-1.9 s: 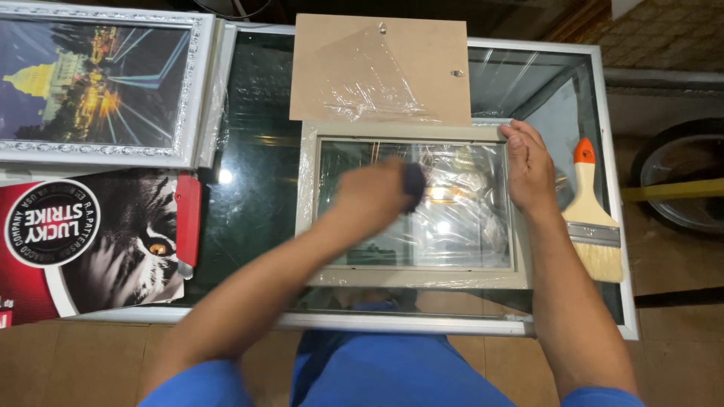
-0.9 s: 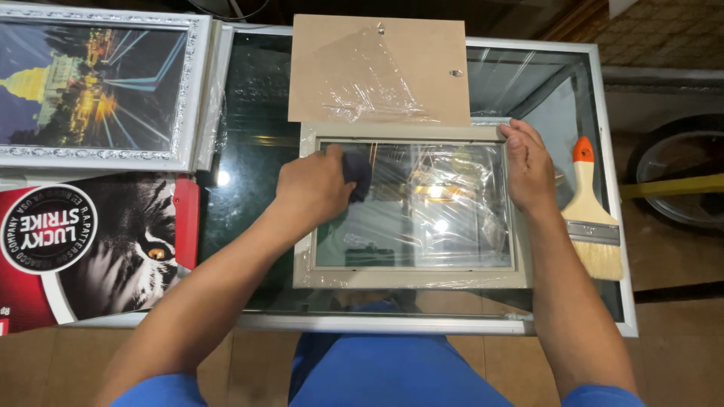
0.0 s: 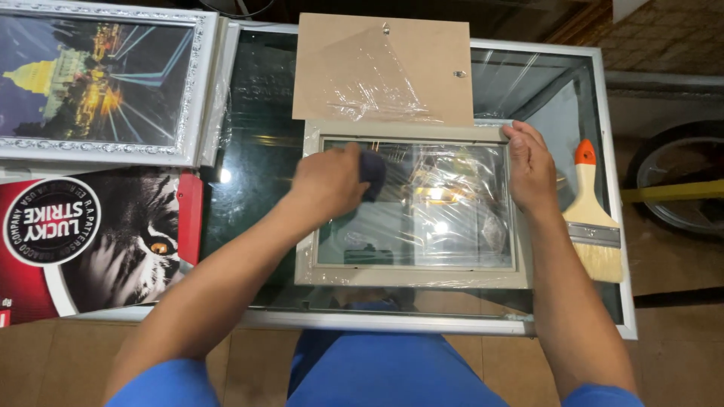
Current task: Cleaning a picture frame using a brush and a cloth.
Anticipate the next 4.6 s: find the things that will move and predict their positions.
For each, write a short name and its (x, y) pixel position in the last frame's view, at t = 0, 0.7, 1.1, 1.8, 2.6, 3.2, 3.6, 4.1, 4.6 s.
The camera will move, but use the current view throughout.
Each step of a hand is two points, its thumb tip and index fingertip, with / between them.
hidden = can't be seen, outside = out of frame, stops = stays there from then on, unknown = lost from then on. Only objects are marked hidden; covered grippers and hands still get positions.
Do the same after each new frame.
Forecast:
dark blue cloth: (370, 174) (348, 166) (456, 170) (376, 243) (410, 245) (505, 241) (369, 217) (502, 208) (364, 185)
left hand: (364, 186)/(350, 163) (338, 181)/(326, 159) (445, 184)/(440, 166) (355, 247)/(378, 223) (394, 230)/(417, 224) (490, 229)/(507, 220) (349, 224)/(364, 197) (479, 207)/(485, 188) (351, 199)/(349, 171)

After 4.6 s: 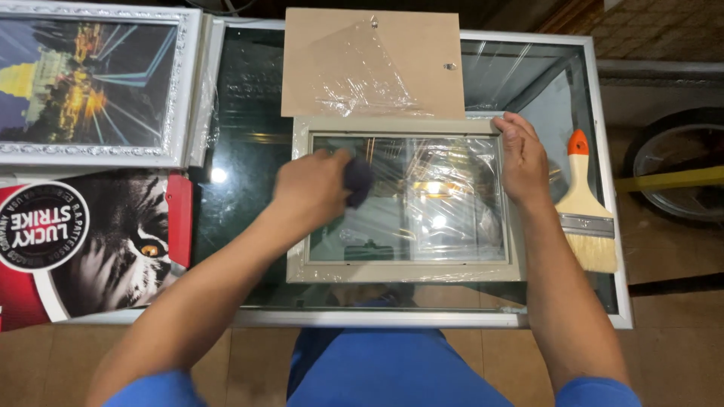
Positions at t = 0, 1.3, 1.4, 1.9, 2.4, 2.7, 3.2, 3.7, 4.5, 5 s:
dark blue cloth: (356, 181) (494, 173) (489, 171) (441, 181) (332, 181) (404, 206) (339, 213) (468, 191) (452, 164) (321, 167)
left hand: (343, 195)/(341, 167) (475, 181)/(468, 162) (480, 194)/(467, 154) (312, 122)/(308, 109) (310, 126)/(309, 119) (315, 127)/(310, 119) (313, 123)/(307, 117) (315, 127)/(309, 122) (311, 124)/(308, 119) (306, 122)/(307, 112)
right hand: (509, 129)/(493, 121) (514, 132)/(496, 121) (511, 128)/(496, 119) (441, 190)/(446, 157) (327, 202)/(340, 157) (414, 229)/(397, 198) (343, 250)/(323, 204) (456, 213)/(471, 176) (446, 186)/(459, 152) (337, 180)/(318, 153)

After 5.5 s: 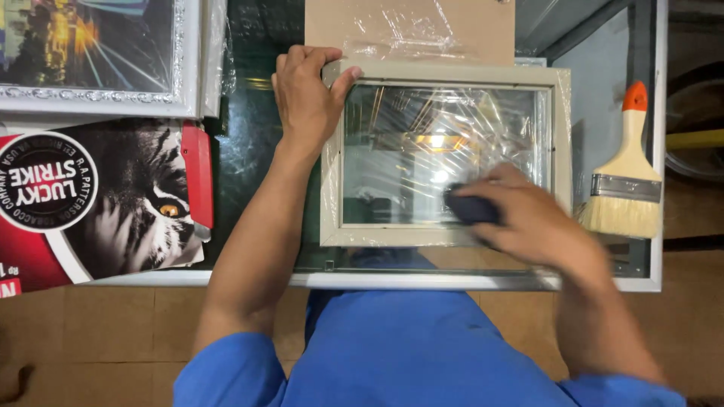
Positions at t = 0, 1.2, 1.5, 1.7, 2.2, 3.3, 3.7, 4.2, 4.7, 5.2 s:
dark blue cloth: (473, 209) (356, 149) (492, 118) (509, 120) (478, 110) (362, 119) (519, 123) (447, 208) (534, 212) (386, 196)
left hand: (354, 73)/(338, 56) (357, 72)/(342, 57) (355, 71)/(339, 57) (357, 72)/(340, 58) (354, 70)/(340, 57) (336, 63)/(338, 61) (354, 79)/(341, 62) stops
right hand: (478, 236)/(458, 196) (352, 161)/(362, 128) (478, 127)/(493, 102) (503, 125)/(521, 113) (469, 121)/(475, 100) (366, 129)/(366, 104) (513, 133)/(508, 107) (471, 229)/(428, 203) (546, 238)/(511, 210) (416, 217)/(381, 196)

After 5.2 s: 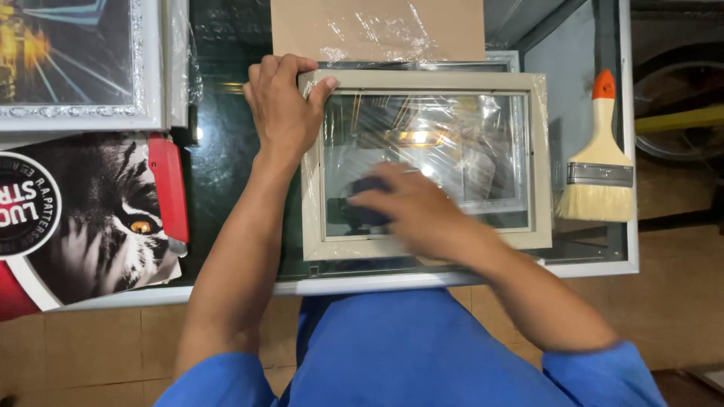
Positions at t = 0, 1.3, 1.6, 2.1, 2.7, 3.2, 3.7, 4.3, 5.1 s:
dark blue cloth: (370, 200) (331, 103) (352, 230) (376, 117) (351, 123) (508, 115) (407, 121) (333, 116) (337, 123)
left hand: (330, 81)/(313, 67) (310, 70)/(318, 67) (322, 74)/(317, 72) (332, 79)/(317, 74) (332, 78)/(317, 73) (331, 77)/(315, 74) stops
right hand: (402, 221)/(364, 201) (342, 123)/(330, 94) (365, 245)/(348, 215) (380, 136)/(378, 106) (355, 141)/(358, 110) (492, 124)/(508, 103) (407, 134)/(410, 107) (338, 131)/(340, 103) (345, 144)/(342, 114)

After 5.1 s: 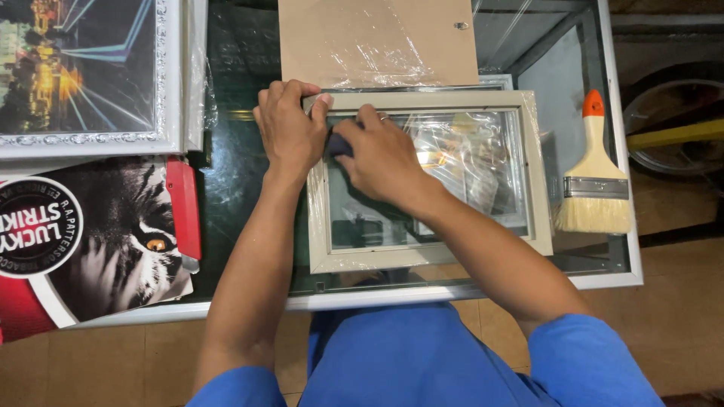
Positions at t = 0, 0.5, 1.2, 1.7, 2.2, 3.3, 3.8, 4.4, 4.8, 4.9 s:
dark blue cloth: (339, 144) (498, 195) (512, 77) (571, 52) stops
paintbrush with orange-tipped handle: (595, 172) (595, 172) (595, 172) (597, 173) (652, 140) (397, 182) (422, 215) (597, 178) (546, 124) (567, 52)
left hand: (329, 102)/(315, 99) (325, 99)/(316, 95) (320, 97)/(312, 92) (309, 98)/(306, 90) (313, 101)/(310, 96) (326, 106)/(310, 97) stops
right hand: (348, 163)/(344, 135) (519, 214)/(489, 188) (500, 97)/(511, 68) (580, 156)/(617, 156) (671, 118)/(663, 99) (394, 183)/(386, 160) (420, 214)/(408, 188) (576, 191)/(587, 152) (530, 143)/(519, 122) (545, 84)/(547, 59)

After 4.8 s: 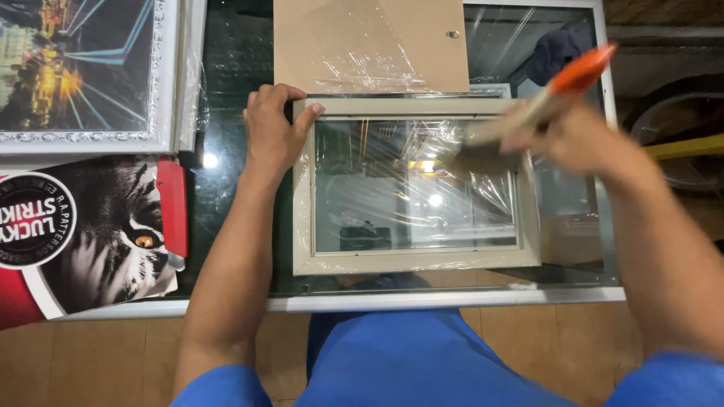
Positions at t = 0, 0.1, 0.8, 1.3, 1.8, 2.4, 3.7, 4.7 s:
paintbrush with orange-tipped handle: (515, 124) (528, 53) (427, 219) (404, 229) (381, 226) (352, 178) (414, 155) (465, 149)
left hand: (314, 109)/(301, 98) (313, 109)/(300, 97) (319, 110)/(303, 101) (322, 111)/(304, 102) (317, 111)/(303, 100) (304, 100)/(304, 106) (418, 136)/(405, 123) (465, 146)/(465, 136)
right hand: (514, 146)/(504, 126) (526, 88)/(527, 63) (435, 227)/(421, 213) (396, 236)/(414, 218) (384, 221)/(380, 207) (345, 188)/(382, 181) (532, 94)/(507, 90) (549, 90)/(513, 86)

